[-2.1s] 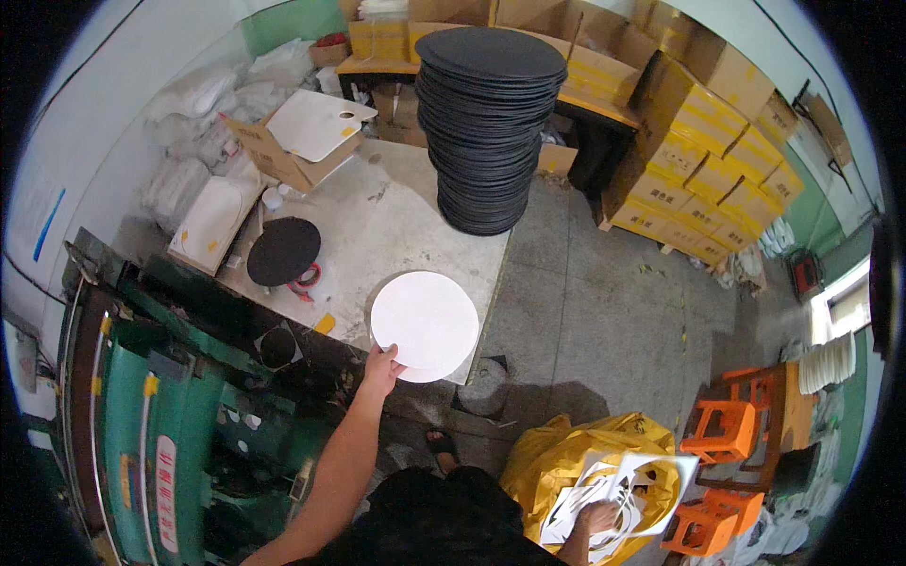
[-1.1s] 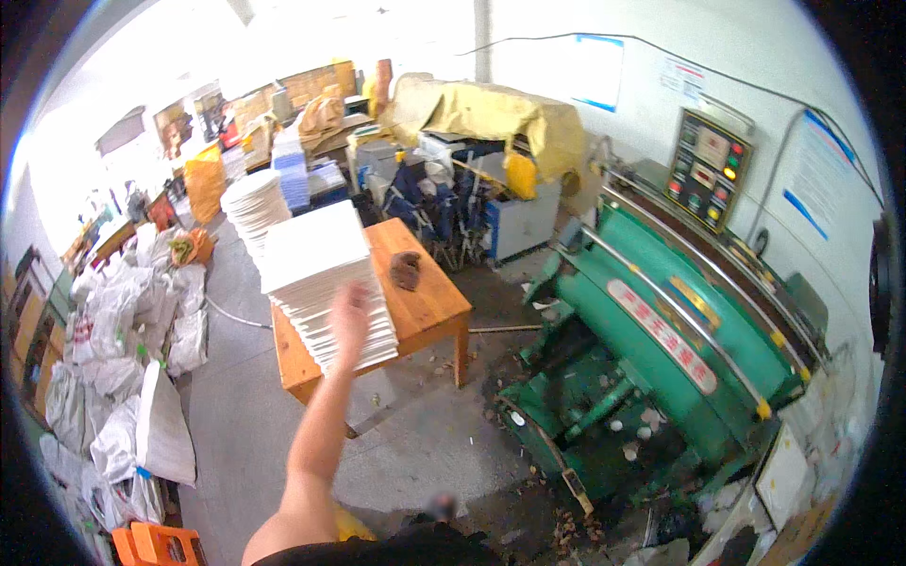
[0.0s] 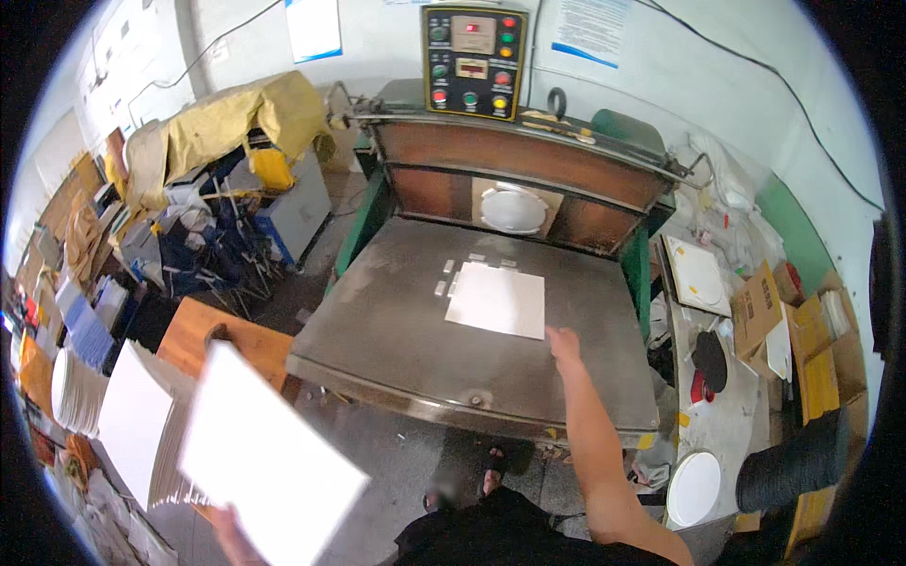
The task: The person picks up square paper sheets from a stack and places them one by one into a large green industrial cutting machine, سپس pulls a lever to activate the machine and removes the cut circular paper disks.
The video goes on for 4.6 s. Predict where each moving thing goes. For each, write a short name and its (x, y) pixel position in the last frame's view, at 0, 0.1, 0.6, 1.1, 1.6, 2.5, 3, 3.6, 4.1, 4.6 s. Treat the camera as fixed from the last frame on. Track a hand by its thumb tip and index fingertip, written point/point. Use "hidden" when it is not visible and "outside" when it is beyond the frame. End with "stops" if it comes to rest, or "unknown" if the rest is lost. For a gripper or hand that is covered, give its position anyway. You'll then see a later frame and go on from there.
white paper sheet: (498, 299) (505, 302) (513, 296) (638, 392) (639, 415) (644, 539) outside (690, 496) (694, 490) (694, 490)
white paper sheet: (266, 453) (343, 452) (490, 373) (508, 302) (495, 299) (503, 301) stops
left hand: (232, 500)/(237, 484) (284, 491)/(287, 475) (460, 408)/(462, 400) (496, 332)/(489, 332) (544, 328)/(540, 310) (642, 505)/(634, 497) (654, 536)/(655, 536) (667, 476)/(665, 469) (628, 474)/(625, 469) (143, 495)/(131, 499)
right hand: (546, 331)/(551, 336) (547, 325)/(550, 331) (559, 308)/(553, 308) (661, 431)/(659, 424) (658, 473)/(660, 463) outside outside outside outside (546, 483)/(543, 487)

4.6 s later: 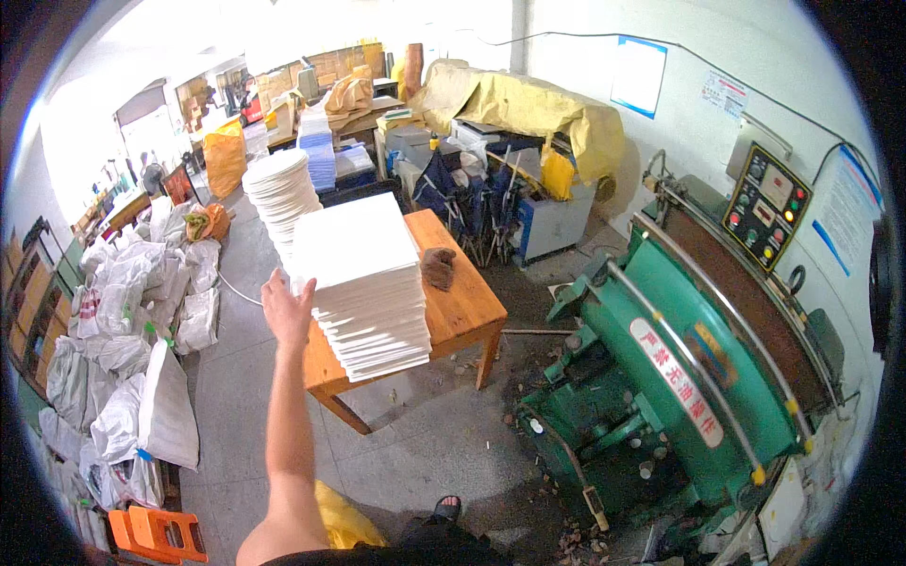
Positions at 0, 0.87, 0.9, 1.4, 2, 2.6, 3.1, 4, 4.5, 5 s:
white paper sheet: (671, 400) (671, 400) (671, 400) (689, 395) (696, 537) outside outside outside stops
white paper sheet: (351, 239) (344, 281) (360, 280) (610, 448) (660, 407) (658, 398) (664, 392) stops
left hand: (299, 283)/(283, 275) (280, 311)/(295, 309) (303, 311)/(317, 309) (587, 445)/(588, 444) (642, 427)/(638, 429) (679, 445)/(686, 429) outside outside (611, 519)/(622, 501) (303, 275)/(287, 274)
right hand: (564, 558)/(556, 560) (672, 450)/(668, 453) (678, 446)/(676, 451) (698, 424)/(693, 422) outside outside outside outside outside (550, 531)/(546, 538)

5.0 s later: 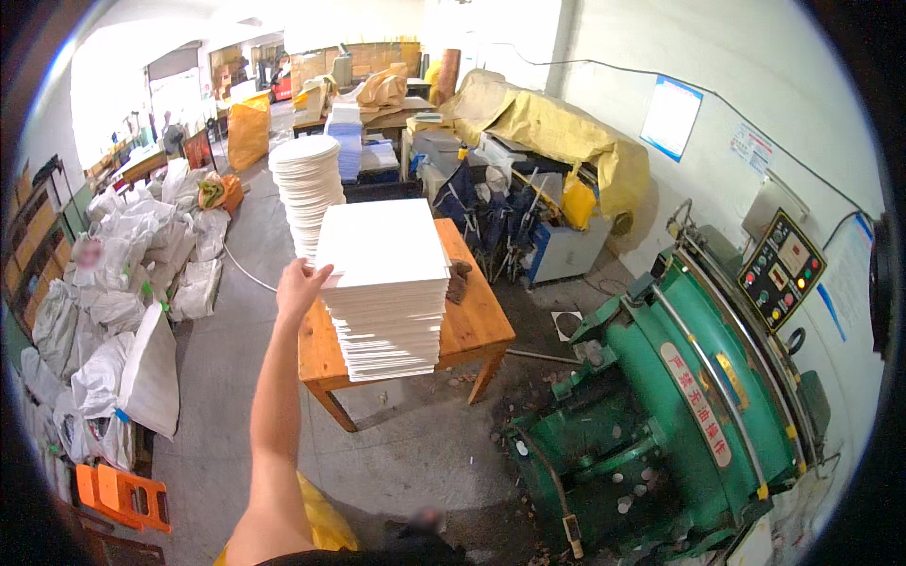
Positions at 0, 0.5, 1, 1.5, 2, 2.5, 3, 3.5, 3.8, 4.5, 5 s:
white paper sheet: (655, 433) (655, 433) (655, 433) (657, 439) (699, 520) outside outside outside outside outside outside
white paper sheet: (381, 242) (337, 278) (485, 388) (581, 491) (651, 440) (657, 438) stops
left hand: (326, 269)/(308, 264) (273, 279)/(291, 279) (442, 392)/(436, 385) (543, 491)/(544, 489) (629, 456)/(628, 455) (659, 481)/(668, 463) (662, 531)/(654, 534) outside outside outside (318, 290)/(304, 281)
right hand: (530, 554)/(525, 560) (526, 561)/outside (678, 484)/(673, 480) (667, 462)/(664, 462) outside/(684, 560) outside outside outside outside outside outside

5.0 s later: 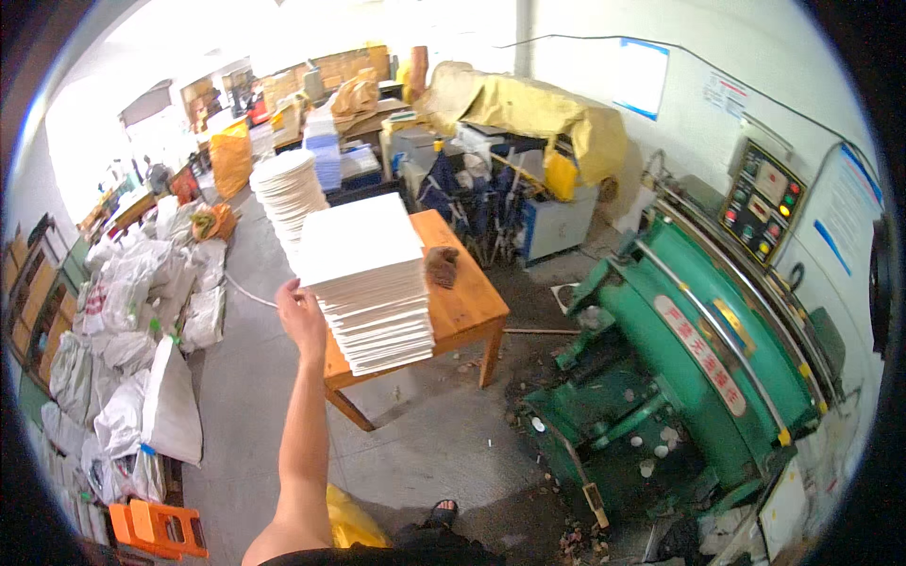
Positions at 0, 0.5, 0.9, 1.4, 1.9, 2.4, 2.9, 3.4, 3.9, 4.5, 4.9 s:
white paper sheet: (673, 394) (673, 394) (673, 394) (673, 394) (669, 391) (732, 446) (696, 548) outside outside outside outside
white paper sheet: (358, 236) (354, 239) (340, 283) (436, 269) (590, 459) (659, 407) (675, 395) (683, 392) stops
left hand: (308, 288)/(295, 282) (297, 280)/(299, 286) (275, 311)/(286, 305) (374, 316)/(389, 305) (537, 460)/(538, 447) (639, 431)/(639, 429) (677, 438)/(683, 413) (695, 459)/(701, 447) outside outside outside
right hand: (542, 556)/(540, 561) (530, 543)/(528, 548) (538, 549)/(533, 553) (674, 462)/(669, 456) (679, 415)/(672, 417) (725, 493)/(724, 489) outside outside outside outside outside

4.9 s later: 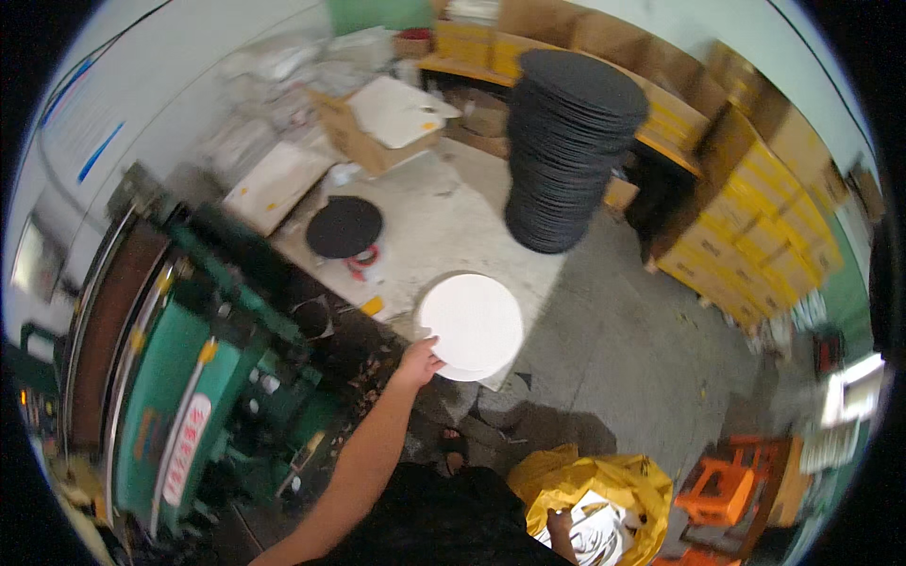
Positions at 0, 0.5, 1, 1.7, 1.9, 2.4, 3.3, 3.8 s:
white paper sheet: (179, 429) (179, 429) (179, 429) (179, 429) (179, 429) (204, 423) (299, 383) (334, 430)
white paper sheet: hidden hidden hidden hidden outside (237, 517) (191, 436) (170, 439)
left hand: (436, 337)/(437, 335) (251, 561)/(244, 559) unknown
right hand: (548, 508)/(561, 511) (426, 441)/(433, 439) (355, 492)/(357, 482) (217, 514)/(221, 509) (177, 420)/(185, 414) (207, 405)/(211, 404) (312, 403)/(324, 385) (348, 463)/(350, 450)

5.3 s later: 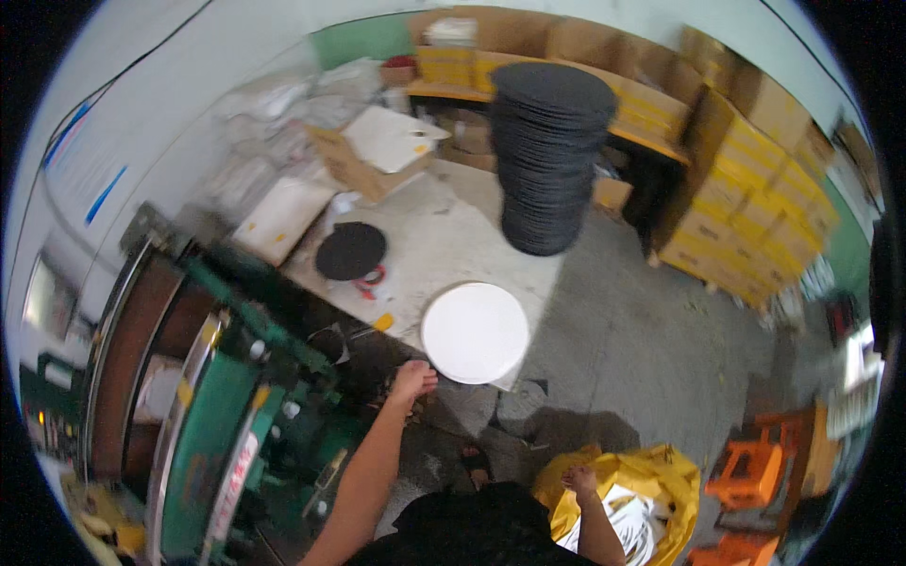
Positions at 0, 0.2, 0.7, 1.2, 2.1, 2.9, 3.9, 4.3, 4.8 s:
white paper sheet: (192, 462) (192, 462) (192, 462) (192, 462) (192, 462) (201, 395) (314, 452) (387, 440) (485, 328)
white paper sheet: hidden hidden hidden hidden (268, 562) (221, 461) (213, 455) stops
white paper offcut frame: hidden hidden hidden hidden hidden hidden hidden (452, 453) (648, 557)
left hand: (428, 365)/(430, 366) (381, 443)/(384, 439) unknown
right hand: (571, 468)/(567, 472) (560, 433)/(557, 441) (387, 472)/(394, 470) (385, 535)/(387, 531) (213, 429)/(221, 423) (244, 372)/(244, 365) (381, 474)/(383, 462) (494, 472)/(489, 465) (602, 550)/(625, 550)

